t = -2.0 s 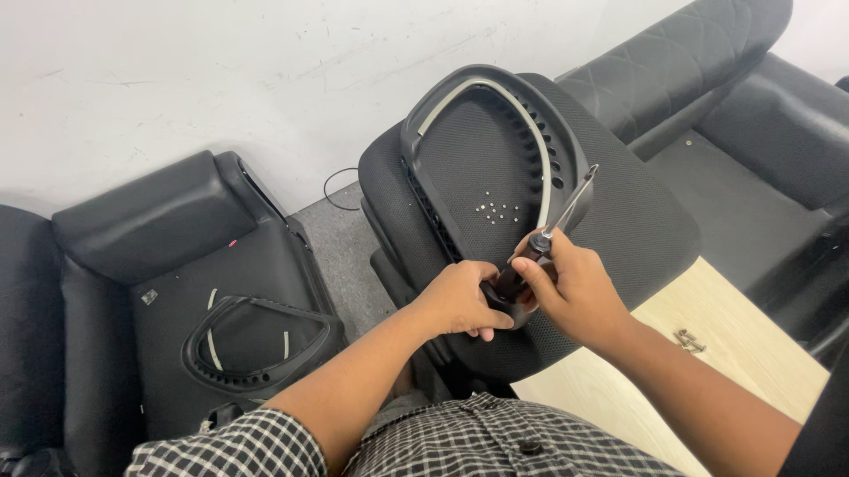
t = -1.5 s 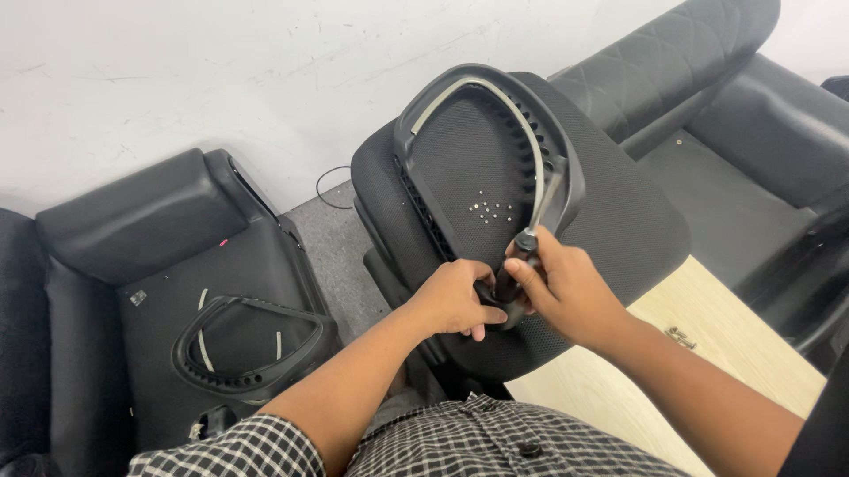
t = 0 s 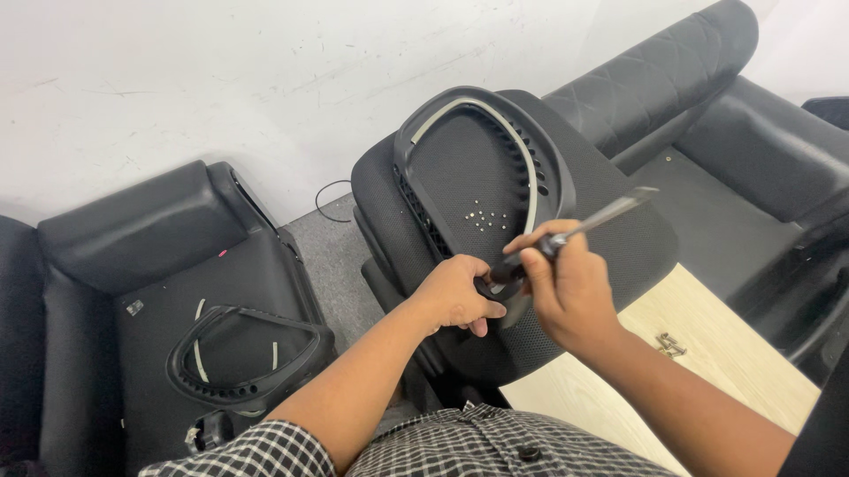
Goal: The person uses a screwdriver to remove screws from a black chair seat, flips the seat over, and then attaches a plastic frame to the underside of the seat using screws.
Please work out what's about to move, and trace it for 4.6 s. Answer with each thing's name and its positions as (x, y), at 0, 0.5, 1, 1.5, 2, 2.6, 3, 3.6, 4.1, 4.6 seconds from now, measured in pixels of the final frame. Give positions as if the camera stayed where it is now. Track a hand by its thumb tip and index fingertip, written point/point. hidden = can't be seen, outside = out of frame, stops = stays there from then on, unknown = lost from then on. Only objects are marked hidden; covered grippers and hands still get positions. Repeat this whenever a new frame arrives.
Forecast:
black-handled screwdriver: (553, 242) (572, 235) (535, 240) (528, 249) (516, 275) (517, 244) (503, 267) (495, 256) (490, 255) (489, 258)
black plastic armrest frame with silver trim: (483, 199) (482, 200) (480, 204) (474, 200) (472, 197) (473, 194) (474, 188) (470, 192) stops
left hand: (498, 314)/(493, 298) (503, 293)/(481, 302) (476, 293)/(458, 304) (449, 287)/(430, 295) (453, 286)/(428, 285) (493, 296)/(458, 275) (459, 292)/(430, 264) (444, 294)/(421, 260) (459, 255)/(433, 263) (450, 245)/(438, 258)
right hand: (523, 251)/(529, 241) (543, 238)/(551, 228) (531, 260)/(522, 232) (535, 283)/(529, 244) (524, 292)/(514, 263) (535, 283)/(535, 255) (517, 302)/(533, 303) (509, 294)/(526, 289) stops

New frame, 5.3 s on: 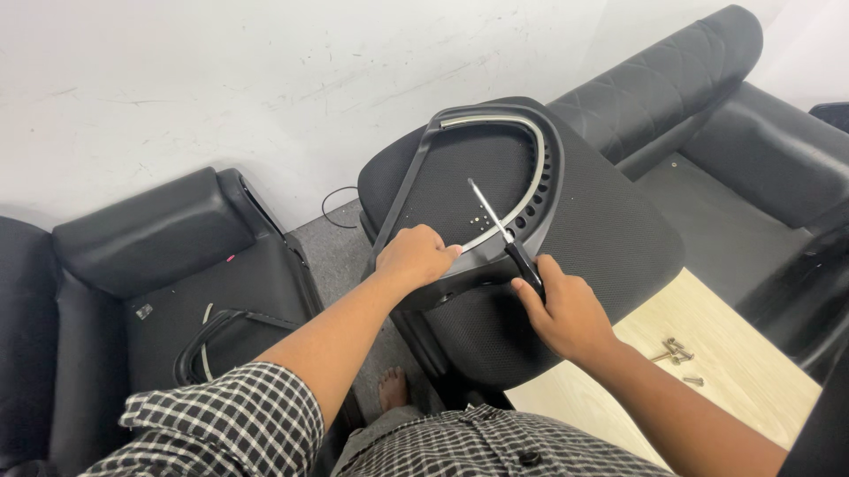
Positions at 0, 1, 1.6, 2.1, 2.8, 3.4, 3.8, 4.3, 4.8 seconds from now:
black-handled screwdriver: (508, 240) (530, 217) (516, 223) (514, 230) (529, 214) (520, 222) (519, 229) (532, 222) (534, 231)
black plastic armrest frame with silver trim: (472, 200) (490, 219) (484, 220) (477, 222) (466, 222) stops
left hand: (457, 250)/(441, 265) (469, 281)/(428, 299) (465, 273)/(460, 277) (468, 268)/(449, 277) (466, 264)/(455, 272) (476, 264)/(467, 268) (474, 264)/(466, 277) (473, 266)/(468, 275) (483, 280)/(470, 269)
right hand: (517, 284)/(534, 282) (532, 243)/(521, 259) (493, 242)/(497, 230) (499, 237)/(503, 229) (503, 222)/(506, 211) (503, 230)/(504, 217) (503, 238)/(506, 225) (510, 233)/(515, 218) (508, 239)/(514, 223)

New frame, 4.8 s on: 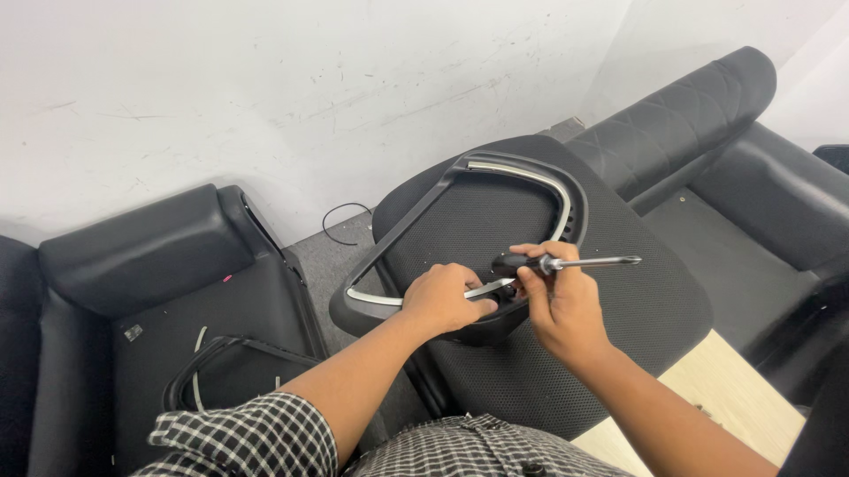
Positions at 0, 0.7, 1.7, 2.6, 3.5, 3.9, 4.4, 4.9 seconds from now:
black-handled screwdriver: (548, 265) (543, 265) (589, 270) (563, 282) (607, 262) (588, 274) (594, 277) (616, 280)
black plastic armrest frame with silver trim: (471, 248) (476, 249) (488, 255) (486, 250) (486, 250) (481, 249) (485, 250) (481, 243)
left hand: (492, 309)/(478, 295) (485, 289)/(470, 303) (493, 297)/(488, 299) (502, 295)/(491, 297) (505, 299)/(497, 301) (510, 295)/(501, 295) (524, 297)/(498, 303) (499, 297)/(475, 295)
right hand: (521, 271)/(528, 255) (521, 276)/(524, 267) (562, 273)/(570, 259) (543, 286)/(546, 278) (578, 259)/(587, 250) (569, 275)/(573, 266) (574, 280)/(580, 273) (593, 280)/(593, 272)

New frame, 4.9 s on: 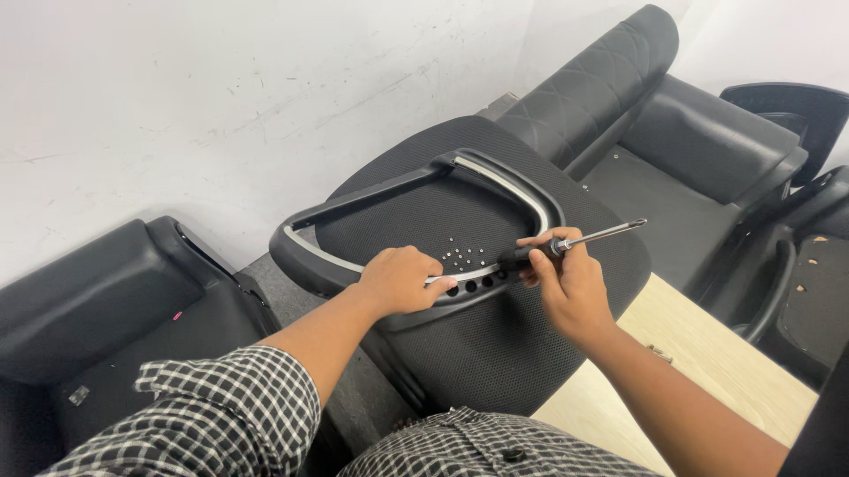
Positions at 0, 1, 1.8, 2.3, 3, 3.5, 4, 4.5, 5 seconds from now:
black-handled screwdriver: (558, 246) (542, 271) (521, 269) (533, 269) (531, 267) (544, 282) (560, 276) (532, 274) (521, 284)
black plastic armrest frame with silver trim: (427, 232) (432, 246) (443, 235) (439, 234) (427, 232) (433, 234) (438, 234) (446, 231) (445, 231)
left hand: (453, 282)/(432, 285) (465, 304)/(439, 300) (472, 290)/(463, 289) (478, 284)/(469, 288) (481, 284)/(469, 291) (486, 288)/(468, 290) (436, 307)/(452, 290) (441, 328)/(440, 292) (462, 304)/(456, 303)
right hand: (537, 250)/(537, 242) (522, 276)/(527, 264) (506, 277)/(506, 266) (510, 275)/(512, 263) (517, 273)/(519, 265) (526, 287)/(526, 278) (539, 280)/(538, 268) (506, 278)/(505, 265) (503, 291)/(501, 279)

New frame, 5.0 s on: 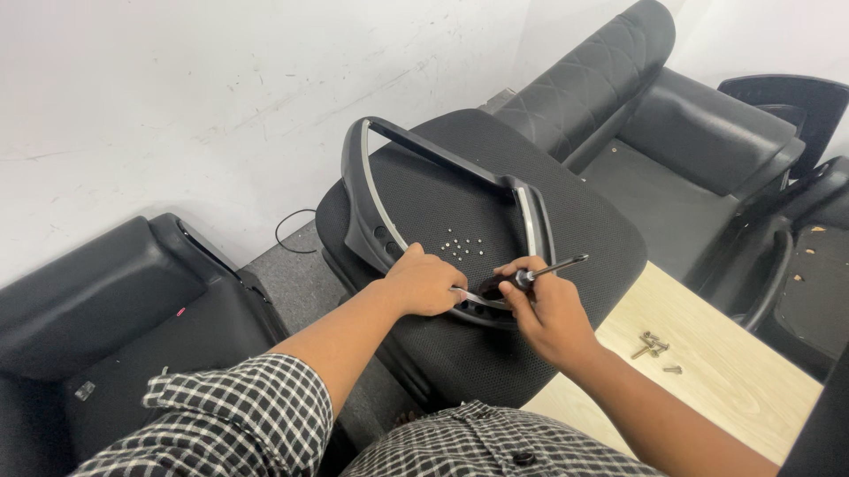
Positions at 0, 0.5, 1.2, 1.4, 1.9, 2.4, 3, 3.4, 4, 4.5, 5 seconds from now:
black-handled screwdriver: (524, 278) (542, 269) (541, 271) (551, 266) (560, 268) (558, 278) (574, 255) (573, 243) (561, 244) (528, 261) (523, 254)
black plastic armrest frame with silver trim: (447, 227) (445, 225) (444, 225) (445, 226) (443, 226) (442, 221) (442, 224) (443, 227) (435, 223) (430, 217) (430, 216)
left hand: (465, 299)/(458, 299) (467, 298)/(461, 299) (473, 301)/(454, 297) (472, 302)/(453, 298) (474, 304)/(457, 298) (497, 304)/(483, 308) (506, 308)/(477, 309) (508, 310)/(480, 313) (482, 317)/(456, 311) (476, 318)/(452, 315) (487, 286)/(477, 294)
right hand: (506, 285)/(504, 273) (516, 274)/(516, 265) (516, 279)/(520, 271) (529, 272)/(533, 267) (539, 277)/(541, 267) (535, 283)/(539, 268) (554, 261)/(557, 250) (552, 247)/(555, 233) (542, 250)/(541, 237) (512, 272)/(512, 257) (507, 264)/(506, 246)

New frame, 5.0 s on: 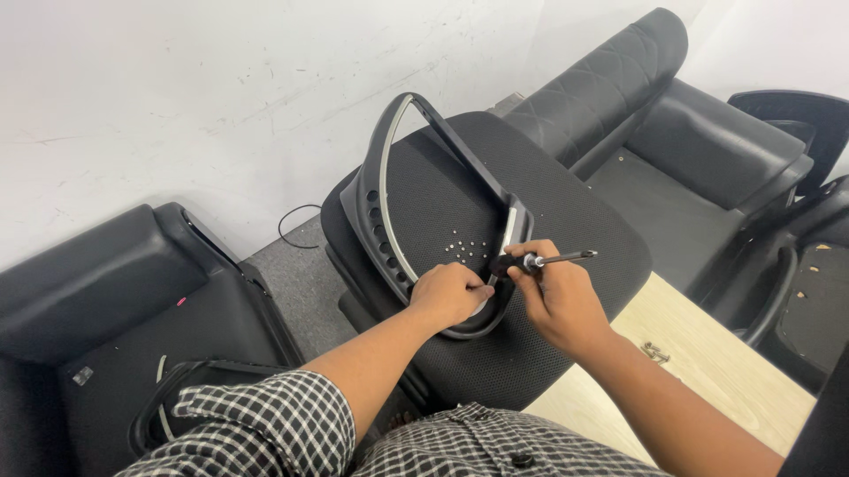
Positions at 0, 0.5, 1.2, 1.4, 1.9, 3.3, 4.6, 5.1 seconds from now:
black-handled screwdriver: (532, 261) (525, 251) (527, 238) (544, 229) (546, 225) (543, 225) (563, 215) (554, 216)
black plastic armrest frame with silver trim: (439, 219) (437, 221) (434, 224) (433, 224) (435, 223) (435, 227) (437, 236) (437, 235)
left hand: (493, 291)/(483, 299) (489, 288)/(481, 295) (488, 294)/(475, 313) (487, 296)/(475, 314) (491, 298)/(479, 313) (507, 266)/(500, 285) (514, 257)/(508, 267) (514, 260)/(504, 271)
right hand: (516, 270)/(515, 252) (509, 261)/(510, 247) (517, 245)/(520, 234) (522, 237)/(520, 222) (526, 233)/(525, 220) (527, 231)/(529, 220) (538, 223)/(538, 209) (527, 225)/(526, 212)

